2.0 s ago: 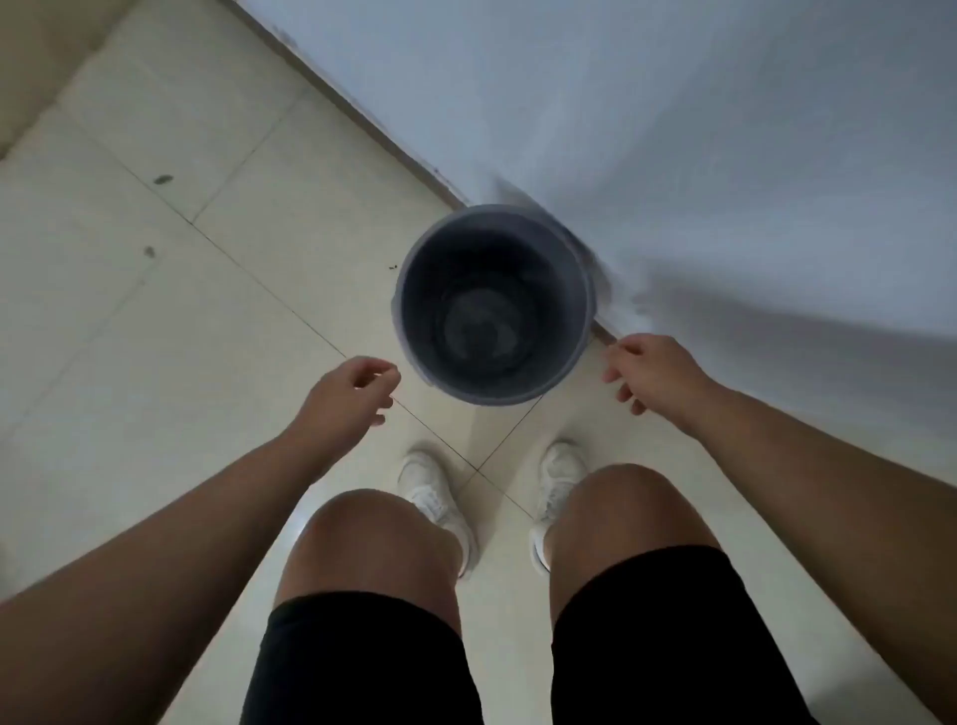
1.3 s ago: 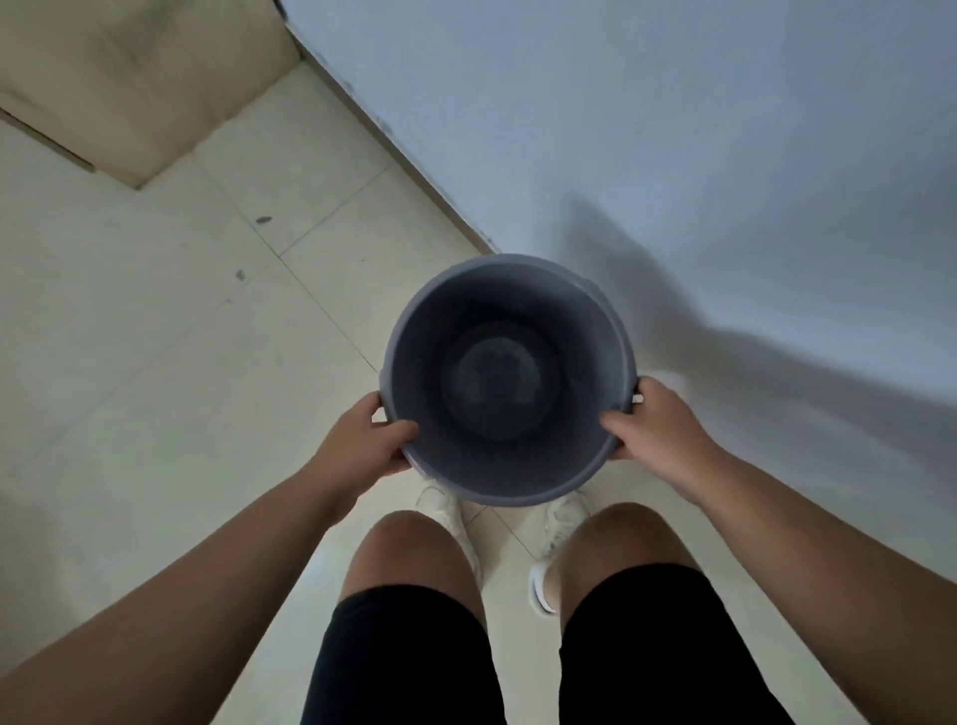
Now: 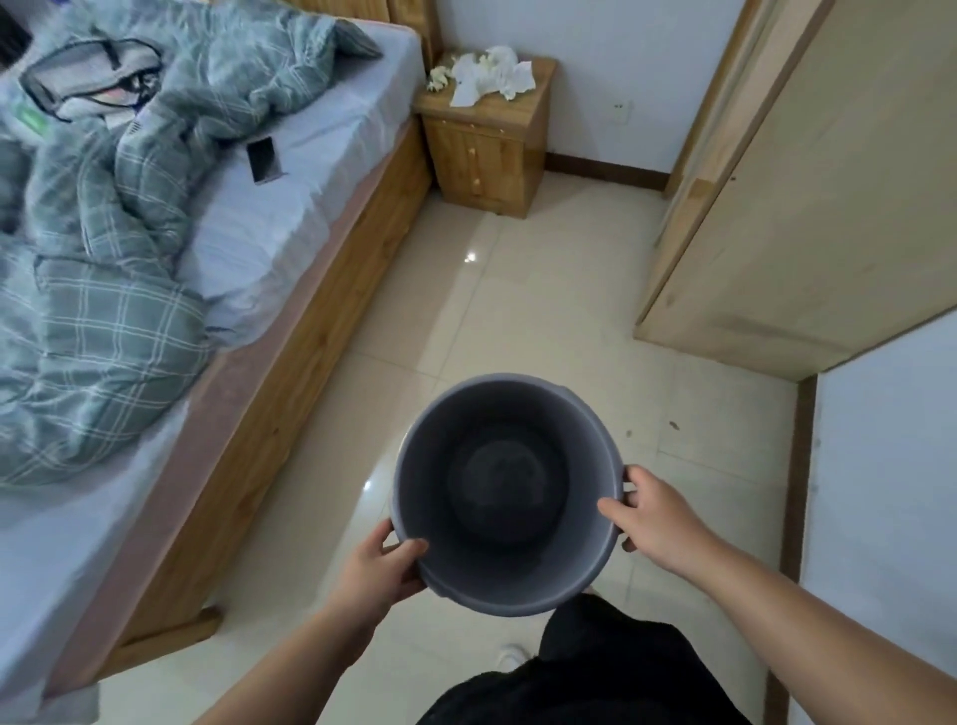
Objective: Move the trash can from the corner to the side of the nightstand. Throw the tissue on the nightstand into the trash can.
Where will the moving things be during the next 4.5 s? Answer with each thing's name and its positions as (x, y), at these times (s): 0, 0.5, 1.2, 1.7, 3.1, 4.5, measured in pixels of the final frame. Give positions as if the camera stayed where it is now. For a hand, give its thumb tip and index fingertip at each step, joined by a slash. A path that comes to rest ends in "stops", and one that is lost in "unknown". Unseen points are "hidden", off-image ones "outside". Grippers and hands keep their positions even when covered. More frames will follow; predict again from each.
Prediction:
gray plastic trash can: (507, 493) (480, 281) (478, 109) (456, 55) (450, 179) (450, 179)
left hand: (422, 546)/(425, 519) (414, 325)/(414, 312) (422, 139)/(424, 136) (413, 96)/(412, 90) (422, 192)/(424, 200) (481, 85)/(456, 71)
right hand: (598, 499)/(600, 484) (559, 287)/(559, 277) (541, 133)/(543, 129) (516, 71)/(517, 66) (497, 173)/(501, 178) (491, 56)/(476, 54)

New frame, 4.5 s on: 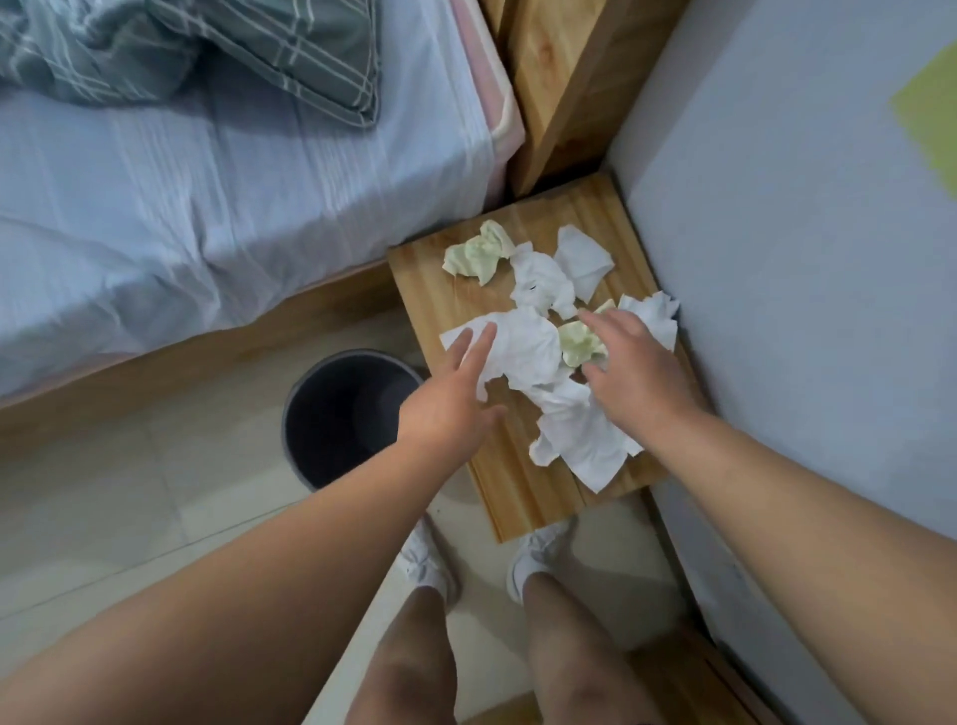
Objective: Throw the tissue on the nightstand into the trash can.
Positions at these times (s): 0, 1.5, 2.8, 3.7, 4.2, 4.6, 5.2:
crumpled pale green tissue: (478, 253) (478, 253) (402, 319) hidden hidden hidden hidden
wrinkled white tissue: (550, 389) (550, 389) (550, 389) (550, 389) (550, 389) (550, 389) (504, 389)
folded white tissue: (583, 260) (583, 260) (583, 260) (583, 260) (583, 260) (583, 260) (539, 293)
left hand: (502, 404)/(490, 323) (405, 422)/(405, 406) (428, 329)/(392, 278) (332, 458)/(311, 440) (467, 399)/(454, 368) (538, 377)/(540, 316) (472, 365)/(483, 353)
right hand: (593, 362)/(582, 313) (511, 406)/(505, 391) (548, 270)/(546, 251) (373, 440)/(390, 420) (550, 362)/(547, 360) (558, 303)/(565, 251) (554, 296)/(550, 301)

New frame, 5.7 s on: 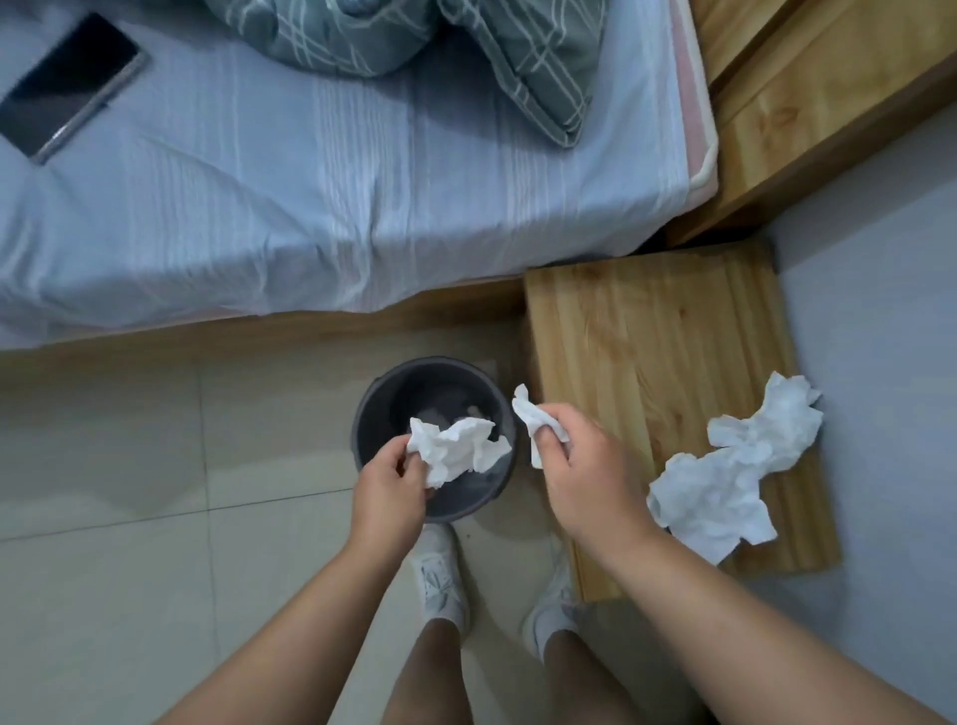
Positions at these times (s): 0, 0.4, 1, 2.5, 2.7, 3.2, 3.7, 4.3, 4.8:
wrinkled white tissue: (456, 447) (399, 446) hidden hidden hidden hidden hidden hidden hidden
folded white tissue: (535, 420) (460, 435) hidden hidden hidden hidden hidden hidden hidden
large white tissue: (712, 504) (712, 504) (712, 504) (743, 476) (580, 453) (396, 446) (440, 433) hidden hidden
scrunched white tissue: (788, 414) (788, 414) (788, 414) (944, 453) (830, 412) (449, 430) (481, 455) hidden hidden
left hand: (419, 449)/(437, 446) (394, 455)/(399, 443) (533, 461)/(541, 450) (695, 449)/(725, 445) (542, 435)/(560, 429) (366, 456)/(378, 477) (413, 464)/(419, 470) (721, 487)/(693, 452) (680, 519)/(693, 469)
right hand: (542, 423)/(528, 417) (460, 446)/(480, 424) (613, 487)/(603, 467) outside (863, 399)/(877, 403) (462, 415)/(457, 417) (479, 461)/(483, 450) (830, 441)/(821, 404) (741, 457)/(755, 402)

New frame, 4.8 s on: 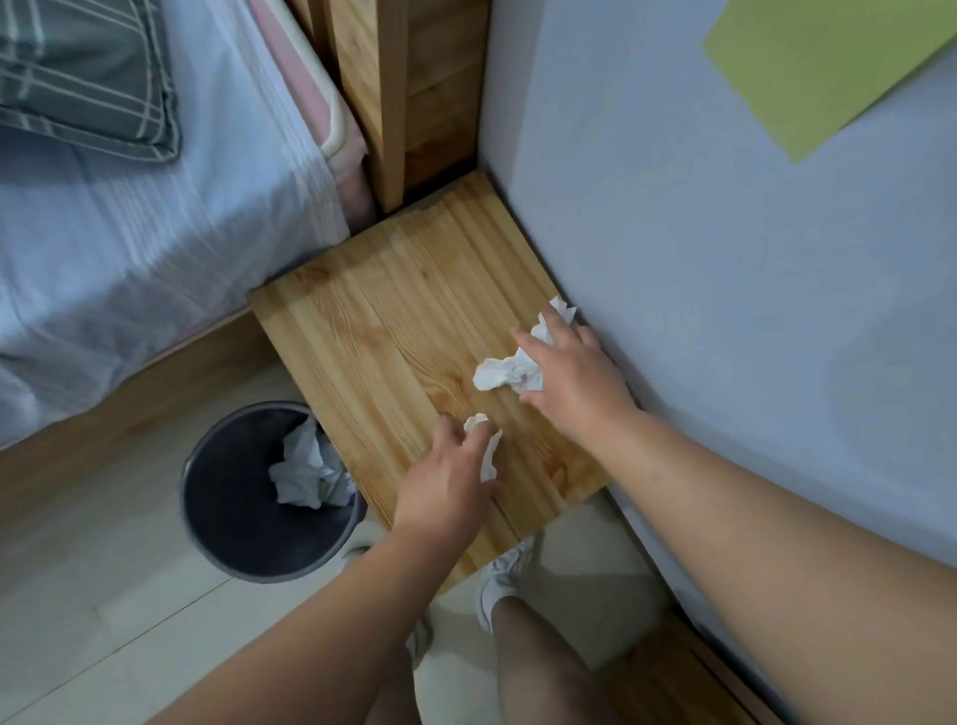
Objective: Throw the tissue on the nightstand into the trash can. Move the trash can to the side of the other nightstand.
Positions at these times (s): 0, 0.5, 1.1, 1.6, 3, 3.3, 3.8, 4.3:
gray plastic trash can: (272, 492) (272, 492) (272, 492) (272, 492) (160, 585) outside hidden hidden
small white tissue scrap: (486, 447) (417, 515) (173, 553) (227, 500) hidden hidden hidden hidden
long twisted white tissue: (522, 359) (463, 475) (218, 493) (261, 482) hidden hidden hidden hidden
left hand: (490, 479)/(487, 425) (408, 505)/(422, 477) (160, 550)/(165, 534) (216, 542)/(217, 521) (78, 707)/(48, 657) outside unknown
right hand: (524, 394)/(521, 336) (491, 465)/(475, 468) (212, 505)/(200, 520) (273, 520)/(299, 491) (259, 532)/(257, 497) outside unknown

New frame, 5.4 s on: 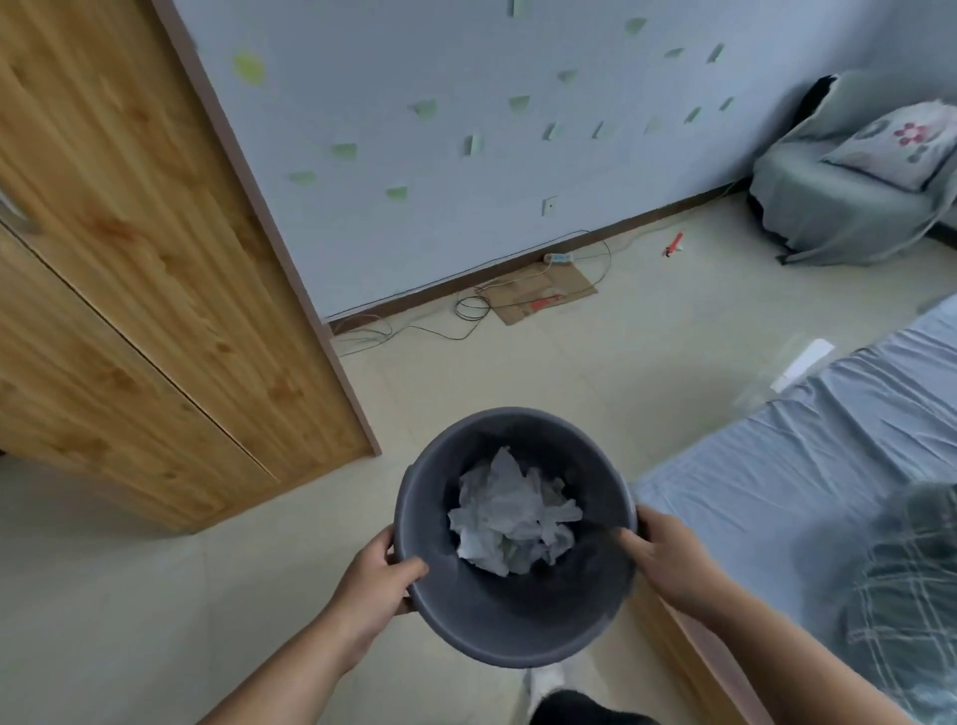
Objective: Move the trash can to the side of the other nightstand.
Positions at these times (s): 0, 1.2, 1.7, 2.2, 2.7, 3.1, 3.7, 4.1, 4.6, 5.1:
gray plastic trash can: (514, 537) (547, 219) (665, 196) (735, 170) (835, 132) (891, 118) outside outside outside outside
left hand: (422, 573)/(430, 537) (501, 217)/(505, 206) (625, 180)/(637, 175) (697, 160)/(708, 154) (808, 115)/(817, 118) (851, 109)/(864, 104) outside outside outside outside
right hand: (612, 532)/(613, 542) (599, 225)/(597, 232) (704, 216)/(701, 214) (771, 181)/(767, 182) (861, 149)/(859, 142) (929, 131)/(925, 130) outside outside outside outside

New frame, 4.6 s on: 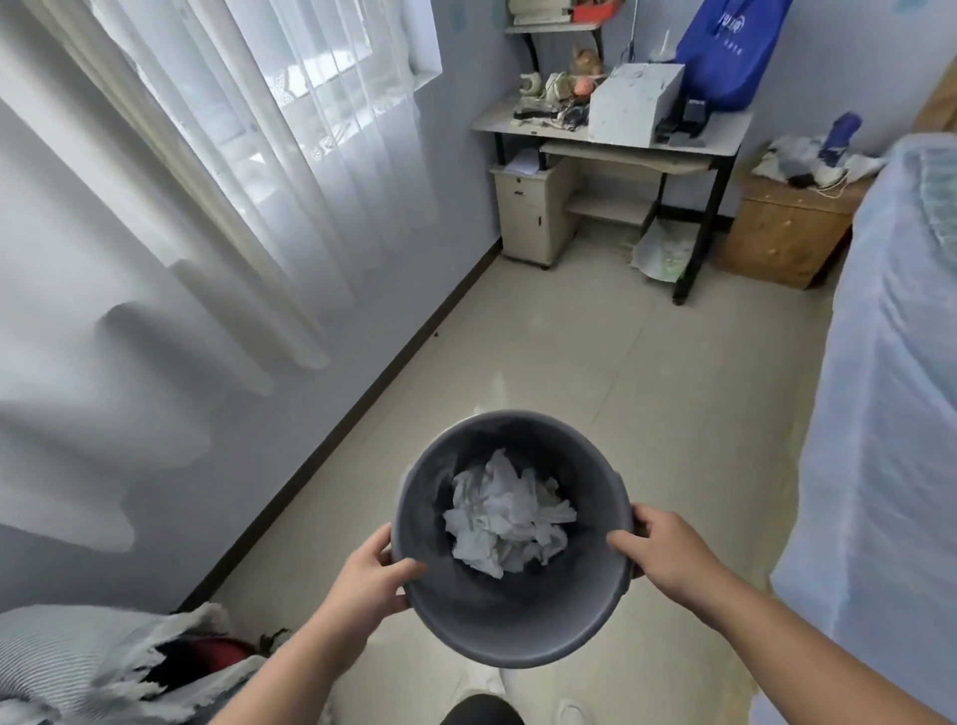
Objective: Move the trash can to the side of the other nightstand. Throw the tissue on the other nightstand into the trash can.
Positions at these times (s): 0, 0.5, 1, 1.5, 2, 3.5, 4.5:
gray plastic trash can: (513, 538) (546, 353) (659, 290) (731, 207) (809, 150) (766, 256) (800, 164)
left hand: (425, 578)/(435, 531) (480, 346)/(488, 329) (599, 264)/(613, 255) (678, 184)/(689, 179) (755, 130)/(771, 124) (733, 245)/(735, 245) (779, 168)/(786, 181)
right hand: (615, 543)/(605, 538) (620, 359)/(613, 359) (722, 311)/(716, 305) (794, 210)/(788, 211) (868, 155)/(863, 155) (802, 264)/(796, 267) (851, 188)/(853, 185)

